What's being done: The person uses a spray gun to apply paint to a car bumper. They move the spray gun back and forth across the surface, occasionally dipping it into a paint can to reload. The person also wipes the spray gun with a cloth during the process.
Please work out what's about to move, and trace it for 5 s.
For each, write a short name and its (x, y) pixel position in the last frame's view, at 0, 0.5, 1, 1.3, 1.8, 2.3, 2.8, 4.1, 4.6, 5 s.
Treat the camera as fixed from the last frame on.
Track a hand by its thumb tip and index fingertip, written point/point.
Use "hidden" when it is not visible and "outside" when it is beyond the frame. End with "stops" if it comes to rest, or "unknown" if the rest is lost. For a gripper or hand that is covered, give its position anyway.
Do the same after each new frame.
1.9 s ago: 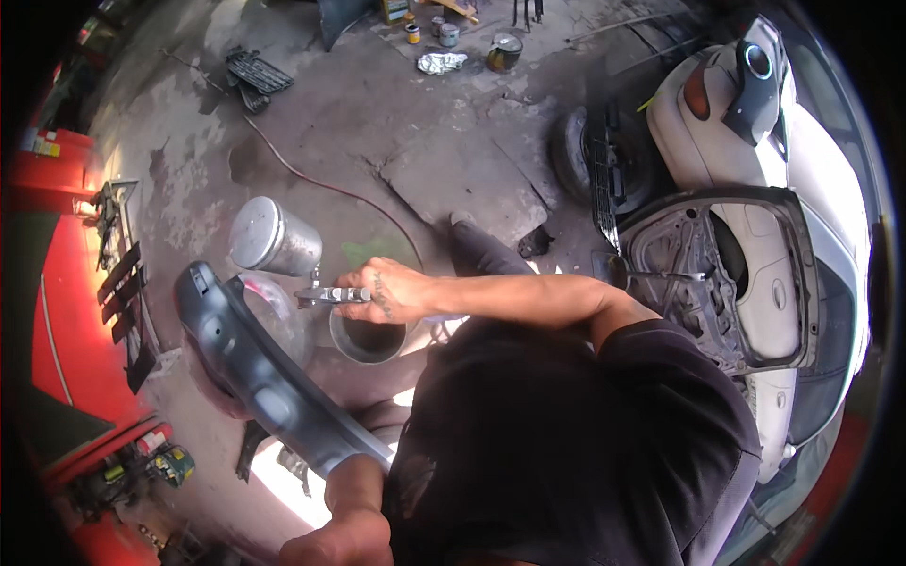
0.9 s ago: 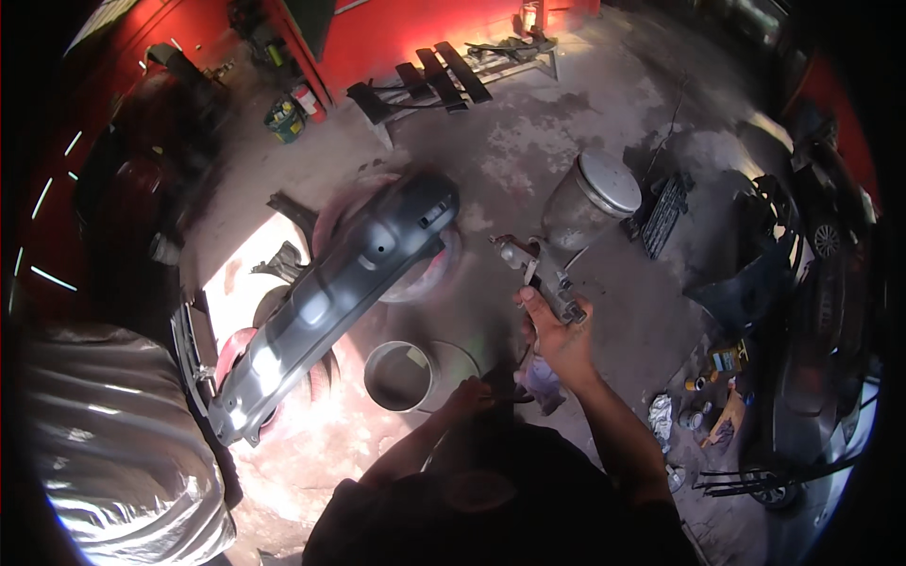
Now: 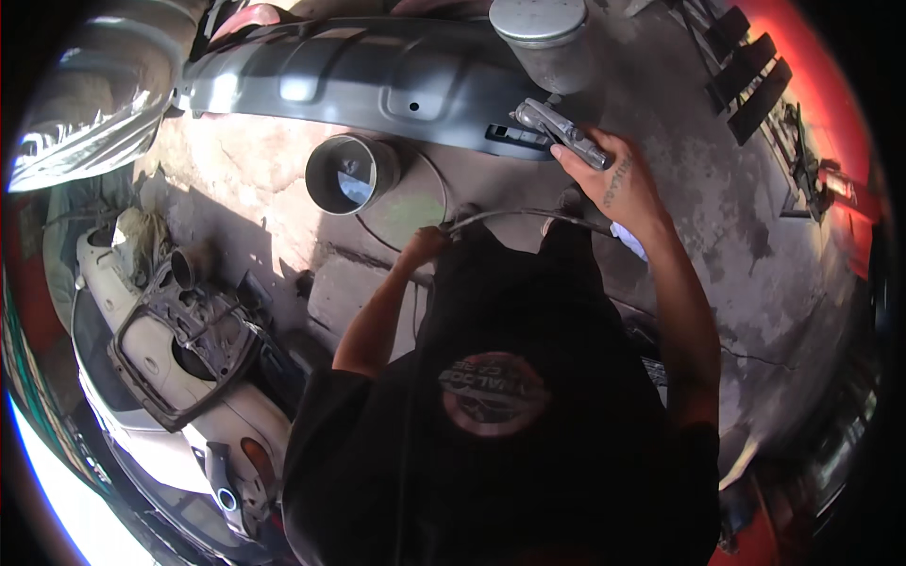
metal spray gun with paint cup: (552, 106) (514, 83) (519, 82) (502, 134) (532, 159) (558, 152) (561, 146) (526, 76) (533, 71) (522, 99)
round metal paint cup lid: (538, 16) (450, 25) (466, 13) (435, 84) (486, 108) (497, 116) (492, 118) (469, 7) outside (459, 33)
long air hose: (503, 214) (544, 212) (531, 210) (531, 227) (545, 240) (567, 232) (588, 213) (549, 213) (550, 211) (545, 217)
white cloth rag: (628, 239) (629, 173) (629, 181) (624, 209) (652, 238) (675, 209) (675, 181) (640, 170) (639, 174) (641, 187)
left hand: (450, 247)/(444, 245) (507, 278)/(501, 276) (502, 265)/(497, 264) (509, 268)/(502, 264) (525, 266)/(518, 262) (542, 267)/(537, 261) (566, 265)/(563, 260) (538, 262)/(534, 263) (533, 259)/(529, 260) (529, 262)/(525, 263)
right hand: (563, 149)/(566, 137) (536, 116)/(536, 107) (536, 117)/(537, 109) (528, 168)/(525, 149) (565, 191)/(568, 177) (588, 179)/(586, 163) (591, 168)/(589, 154) (543, 113)/(545, 103) (543, 107)/(546, 99) (539, 134)/(543, 120)

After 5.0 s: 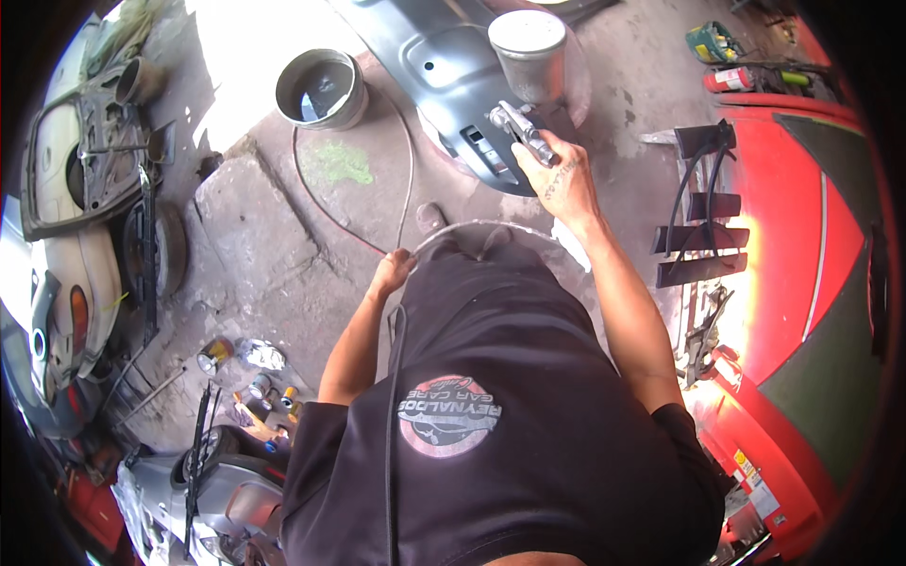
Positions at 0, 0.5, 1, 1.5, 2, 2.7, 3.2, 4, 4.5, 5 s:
metal spray gun with paint cup: (525, 113) (503, 100) outside outside outside outside outside outside outside outside
round metal paint cup lid: (527, 33) (487, 20) outside outside outside outside outside hidden outside outside
long air hose: (460, 225) (457, 221) (410, 152) (351, 131) (339, 124) (323, 117) (299, 75) (260, 66) (249, 71) (242, 82)
white cloth rag: (571, 243) (572, 224) (518, 100) (422, 67) (390, 57) (377, 38) outside outside outside (274, 1)
left hand: (415, 259)/(409, 259) (413, 262)/(408, 259) (374, 215)/(371, 215) (329, 191)/(329, 190) (326, 186)/(327, 186) (311, 184)/(314, 186) (285, 165)/(281, 159) (250, 132)/(251, 127) (249, 137)/(250, 133) (250, 141)/(253, 137)
right hand: (518, 146)/(527, 141) (505, 138)/(509, 130) outside/(456, 3) outside/(381, 1) outside outside outside outside outside outside

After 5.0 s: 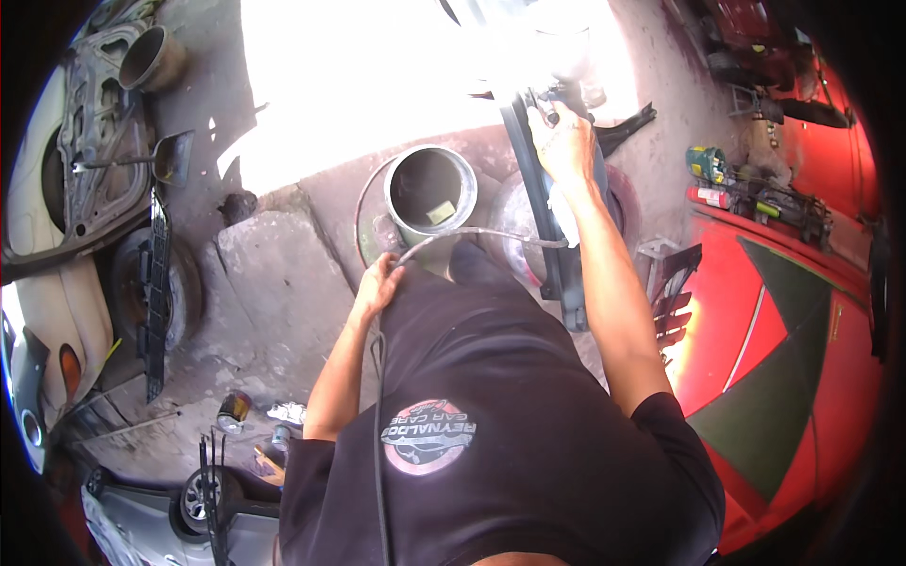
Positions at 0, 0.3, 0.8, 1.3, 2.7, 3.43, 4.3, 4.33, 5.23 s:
metal spray gun with paint cup: (552, 85) (554, 64) outside outside (621, 90) (615, 96) (521, 232) (509, 238) (486, 291)
round metal paint cup lid: (558, 20) outside hidden hidden hidden hidden (500, 167) (484, 177) (548, 313)
long air hose: (446, 233) (441, 224) (434, 165) (422, 168) (492, 224) (519, 242) (508, 289) (504, 289) (493, 339)
white cloth rag: (563, 215) (564, 195) (555, 83) (541, 73) (621, 205) (627, 204) hidden hidden (565, 286)
left hand: (402, 270)/(396, 258) (398, 265)/(391, 252) (396, 239)/(389, 219) (395, 236)/(385, 216) (424, 261)/(419, 244) (454, 280)/(444, 261) (543, 235)/(499, 167) (553, 248)/(512, 174) (547, 339)/(556, 272)
right hand: (531, 111)/(545, 109) (528, 86)/(541, 83) outside outside (604, 106)/(611, 106) (608, 119)/(610, 117) (527, 271)/(530, 245) (522, 276)/(524, 253) (511, 315)/(508, 289)

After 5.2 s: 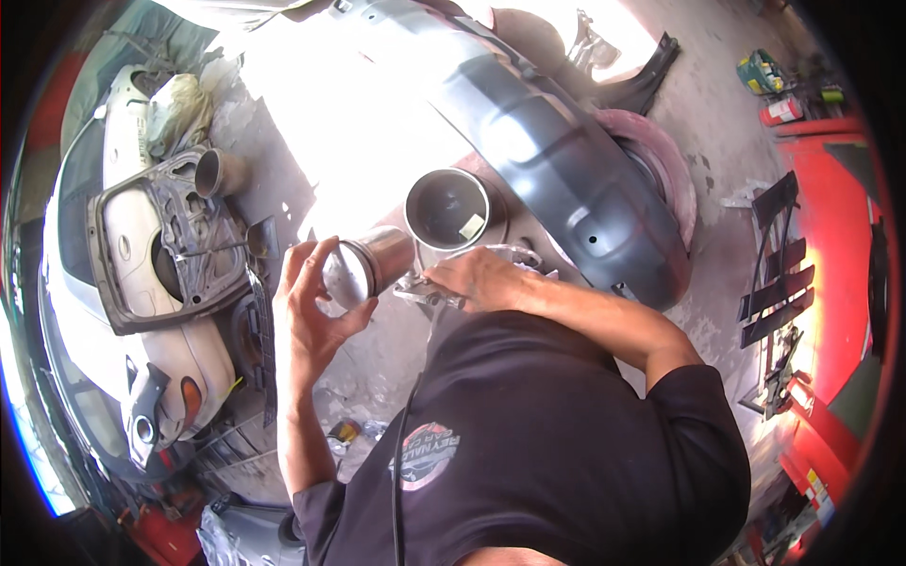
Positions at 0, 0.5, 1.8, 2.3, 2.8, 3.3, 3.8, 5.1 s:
metal spray gun with paint cup: (408, 279) (435, 273) (395, 203) (551, 94) (550, 39) (514, 22) (502, 17) (518, 39)
round metal paint cup lid: (347, 275) (338, 274) (400, 142) (607, 17) hidden hidden hidden hidden
long air hose: (430, 325) (408, 379) (364, 248) (475, 224) (516, 222) (529, 202) stops
white cloth rag: (518, 256) hidden hidden (555, 248) (628, 141) (601, 99) (589, 90) (604, 114)
left hand: (371, 301)/(334, 238) (371, 315)/(325, 226) (341, 226)/(330, 192) (503, 276)/(500, 244) (467, 270)/(462, 266) (466, 276)/(462, 274) (467, 271)/(463, 266) (461, 273)/(457, 265)
right hand: (455, 300)/(432, 272) (454, 292)/(431, 264) (405, 247)/(404, 224) (526, 133)/(528, 146) (548, 63)/(561, 69) (517, 39)/(535, 52) (507, 38)/(522, 49) (524, 56)/(540, 65)

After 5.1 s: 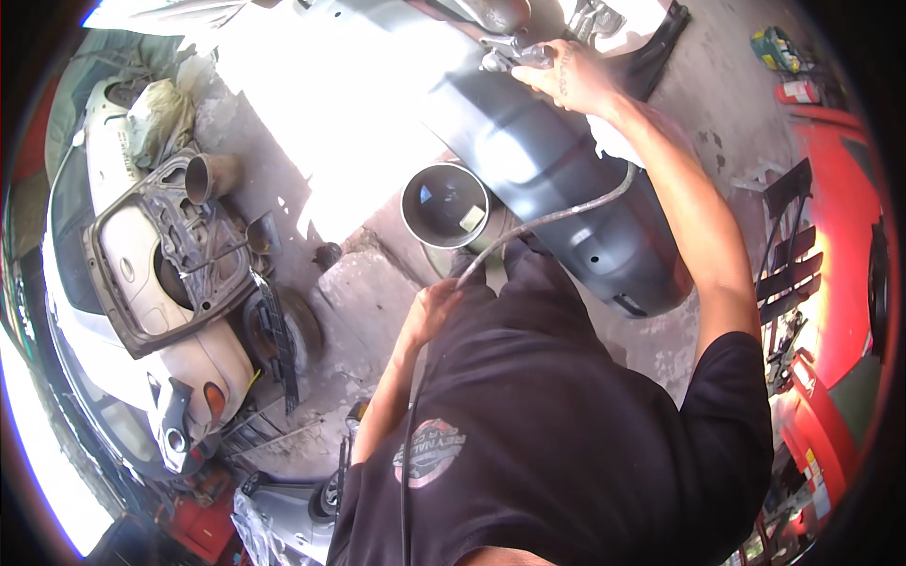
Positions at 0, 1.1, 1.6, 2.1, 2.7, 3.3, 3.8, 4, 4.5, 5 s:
metal spray gun with paint cup: (510, 45) (534, 95) (537, 99) (514, 88) (496, 71) (437, 164) (417, 179) (433, 192) (453, 249) (566, 343)
round metal paint cup lid: hidden hidden hidden hidden hidden (412, 90) (405, 97) (428, 110) (483, 191) (635, 348)
long air hose: (521, 229) (533, 252) (532, 254) (522, 248) (508, 239) (427, 262) (401, 272) (400, 278) (374, 279) (396, 279)
white cloth rag: (613, 140) (643, 197) (640, 203) (622, 197) (600, 187) (495, 303) (443, 309) (446, 318) (434, 354) (480, 389)
left hand: (461, 296)/(457, 285) (469, 304)/(464, 290) (469, 302)/(463, 289) (466, 303)/(459, 288) (456, 297)/(453, 282) (391, 279)/(394, 270) (372, 285)/(376, 277) (367, 287)/(372, 279) (359, 271)/(364, 266) (378, 273)/(381, 268)
right hand: (517, 70)/(538, 75) (549, 125)/(562, 107) (552, 125)/(570, 98) (525, 121)/(541, 92) (502, 110)/(523, 86) (441, 203)/(456, 192) (405, 210)/(427, 202) (418, 220)/(439, 214) (432, 274)/(450, 269) (535, 336)/(532, 341)

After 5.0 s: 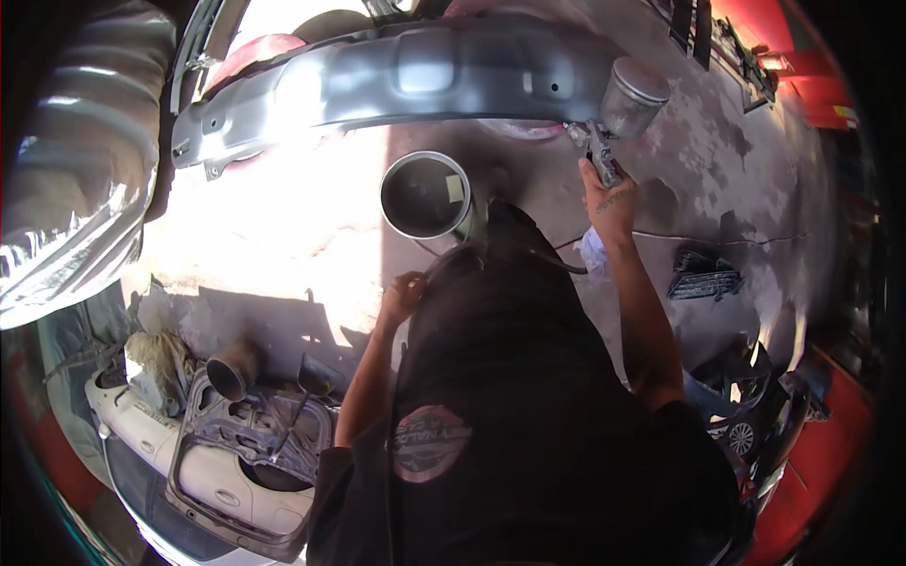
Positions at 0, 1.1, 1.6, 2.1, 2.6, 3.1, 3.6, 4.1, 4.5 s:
metal spray gun with paint cup: (604, 137) (457, 7) (405, 12) (393, 17) (372, 6) (340, 10) (333, 13) (319, 7) (307, 2)
long air hose: (439, 255) (509, 155) (494, 143) (489, 143) (483, 138) (468, 134) (466, 135) (457, 130) (446, 125)
white cloth rag: (595, 253) (573, 55) (536, 41) (521, 41) (497, 30) (462, 19) (457, 16) (431, 6) (410, 5)
left hand: (423, 282)/(423, 278) (465, 254)/(462, 242) (469, 243)/(466, 236) (474, 240)/(467, 233) (473, 237)/(465, 232) (467, 239)/(458, 235) (467, 238)/(460, 233) (468, 230)/(460, 227) (468, 222)/(455, 217)
right hand: (580, 158)/(584, 170) (477, 25)/(490, 28) (430, 27)/(433, 18) (415, 30)/(416, 22) (388, 21)/(395, 19) (358, 21)/(382, 17) (348, 27)/(378, 21) (332, 20)/(355, 17) (317, 20)/(339, 16)

